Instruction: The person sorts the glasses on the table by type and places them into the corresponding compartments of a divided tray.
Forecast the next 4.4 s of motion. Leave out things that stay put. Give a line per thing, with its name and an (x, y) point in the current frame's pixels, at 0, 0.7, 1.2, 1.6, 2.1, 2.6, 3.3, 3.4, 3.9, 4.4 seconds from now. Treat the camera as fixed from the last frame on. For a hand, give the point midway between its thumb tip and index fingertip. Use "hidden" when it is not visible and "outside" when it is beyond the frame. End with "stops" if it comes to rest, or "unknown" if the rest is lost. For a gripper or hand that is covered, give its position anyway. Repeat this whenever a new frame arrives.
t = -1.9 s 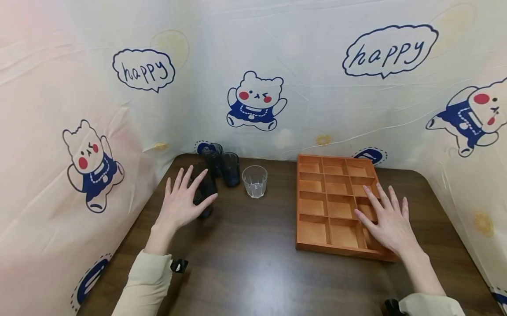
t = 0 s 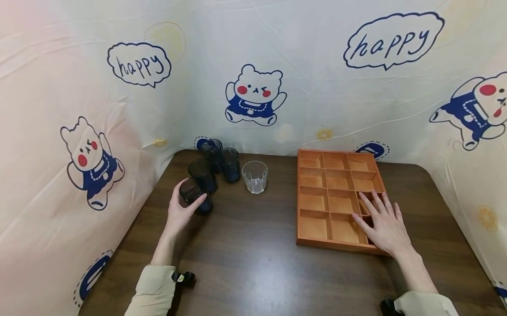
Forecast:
smoky gray glass: (196, 196) (203, 193) (209, 197) (211, 195) (228, 194) (245, 193) (270, 192) (274, 191) (286, 181) (291, 173)
left hand: (189, 187) (199, 191) (205, 194) (209, 193) (225, 192) (243, 192) (269, 191) (272, 191) (285, 181) (290, 172)

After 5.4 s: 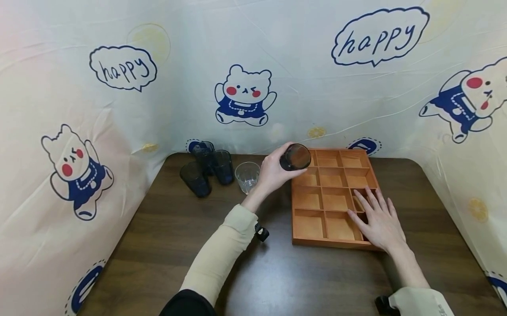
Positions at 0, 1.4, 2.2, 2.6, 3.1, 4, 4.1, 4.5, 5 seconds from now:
smoky gray glass: (295, 158) (313, 147) (309, 145) (308, 149) stops
left hand: (295, 157) (312, 144) (307, 142) (305, 144) (299, 146) (297, 145) (297, 145) (296, 147) (288, 161)

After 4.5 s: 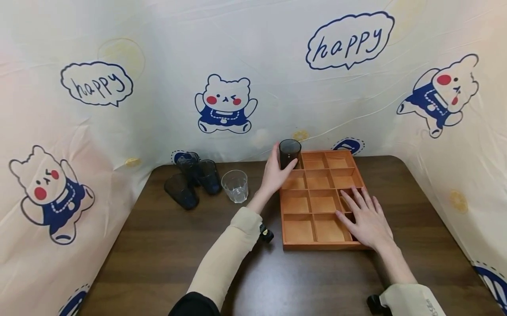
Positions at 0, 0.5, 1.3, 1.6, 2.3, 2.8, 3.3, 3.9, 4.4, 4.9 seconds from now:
left hand: (280, 151) (271, 166) (210, 181) (192, 183) (173, 188) (167, 186) (172, 187) (175, 190) (176, 190) (180, 190)

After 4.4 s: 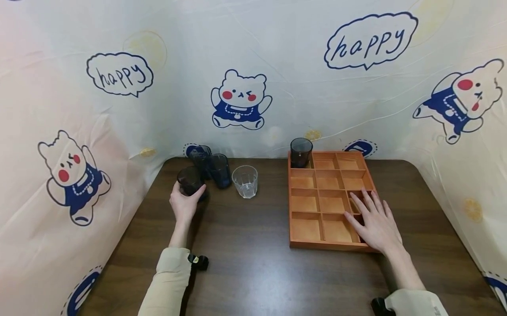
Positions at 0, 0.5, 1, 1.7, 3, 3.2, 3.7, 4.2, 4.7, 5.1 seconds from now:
smoky gray glass: (191, 182) (196, 181) (202, 185) (214, 190) (238, 193) (244, 194) (261, 189) (269, 187) (282, 182) (296, 175)
left hand: (188, 182) (192, 183) (197, 185) (208, 192) (229, 194) (236, 195) (254, 190) (260, 188) (275, 183) (288, 175)

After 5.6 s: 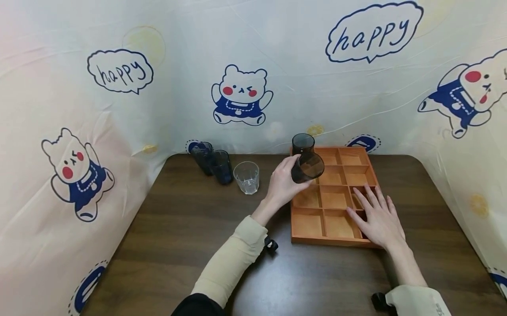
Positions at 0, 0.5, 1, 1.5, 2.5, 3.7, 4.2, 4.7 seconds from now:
left hand: (299, 168) (304, 166) (304, 169) (301, 169) (300, 169) (299, 168) (293, 169) (276, 178)

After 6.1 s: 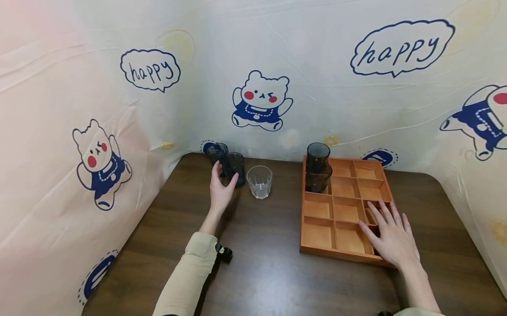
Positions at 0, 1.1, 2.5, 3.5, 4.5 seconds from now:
dark blue glass: (235, 169) (234, 168) (233, 171) (237, 178) (260, 190)
left hand: (220, 167) (226, 169) (224, 172) (228, 177) (251, 191)

